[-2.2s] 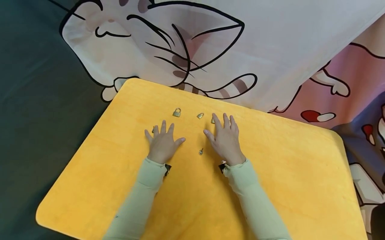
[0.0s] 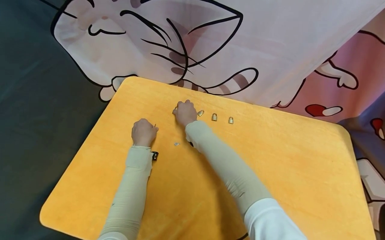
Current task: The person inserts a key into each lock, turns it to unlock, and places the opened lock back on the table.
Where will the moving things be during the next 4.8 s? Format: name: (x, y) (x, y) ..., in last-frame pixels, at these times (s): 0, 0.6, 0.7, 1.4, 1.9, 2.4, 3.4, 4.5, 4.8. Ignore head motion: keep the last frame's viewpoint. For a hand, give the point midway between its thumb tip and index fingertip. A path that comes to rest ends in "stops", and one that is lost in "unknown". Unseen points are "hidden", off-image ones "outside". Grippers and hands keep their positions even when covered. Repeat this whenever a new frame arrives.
large brass padlock: (175, 111) (175, 110) (176, 110) (186, 105) (193, 106) (201, 118) (214, 121) stops
bunch of silver keys: (155, 127) (156, 131) (156, 131) (160, 123) (176, 114) (192, 121) (206, 120) stops
left hand: (155, 132) (155, 130) (155, 130) (159, 119) (175, 112) (192, 120) (203, 118) stops
right hand: (174, 108) (173, 112) (174, 113) (184, 103) (192, 104) (199, 114) (212, 118) (211, 120) (211, 120)

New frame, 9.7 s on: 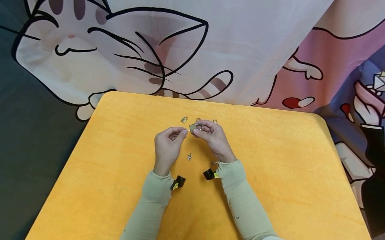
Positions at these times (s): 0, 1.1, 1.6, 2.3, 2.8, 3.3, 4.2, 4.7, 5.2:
left hand: (186, 131) (187, 131) (188, 130) (189, 132) (191, 134) stops

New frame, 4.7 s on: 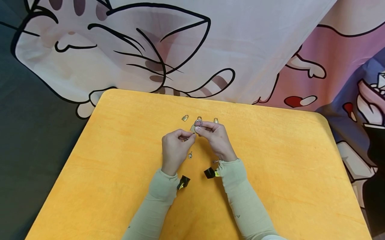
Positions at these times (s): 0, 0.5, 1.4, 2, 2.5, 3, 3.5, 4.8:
large brass padlock: (194, 127) (194, 127) (195, 128) (194, 127) (194, 127) (194, 128) (194, 128) (185, 127)
bunch of silver keys: (193, 134) (193, 134) (194, 135) (194, 135) (194, 135) (194, 136) (193, 136) (182, 135)
left hand: (194, 136) (193, 136) (194, 135) (195, 135) (195, 135) (194, 135) (194, 136) (182, 134)

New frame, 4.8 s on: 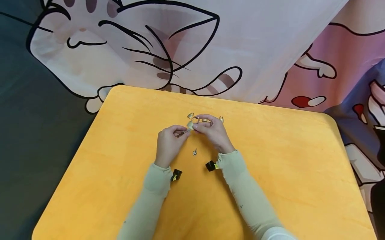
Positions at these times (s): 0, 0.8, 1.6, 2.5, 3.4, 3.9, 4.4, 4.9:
large brass padlock: (191, 125) (173, 118) stops
bunch of silver keys: (188, 132) (170, 124) stops
small brass padlock: (190, 115) hidden hidden (191, 115) (191, 116) (191, 116) (191, 117) (201, 114)
small silver key: hidden (169, 148) (169, 148) (169, 148) (171, 148) (171, 149) (177, 144) (185, 132)
left hand: (188, 132) (170, 124) (168, 124) (166, 134) (171, 149) (170, 151) (176, 146) (184, 134)
right hand: (194, 121) (173, 114) (172, 117) (192, 110) (190, 113) (190, 115) (188, 115) (198, 112)

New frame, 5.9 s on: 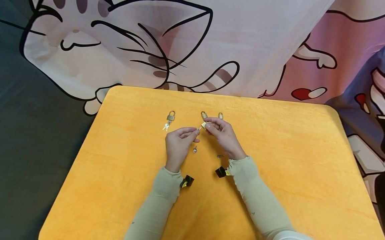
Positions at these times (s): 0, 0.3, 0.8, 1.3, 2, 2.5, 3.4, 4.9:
left hand: (198, 130) (199, 131) (200, 132) (200, 132) (201, 135) stops
right hand: (205, 122) (205, 124) (205, 124) (204, 125) (204, 125) (203, 125) (203, 128) (202, 130)

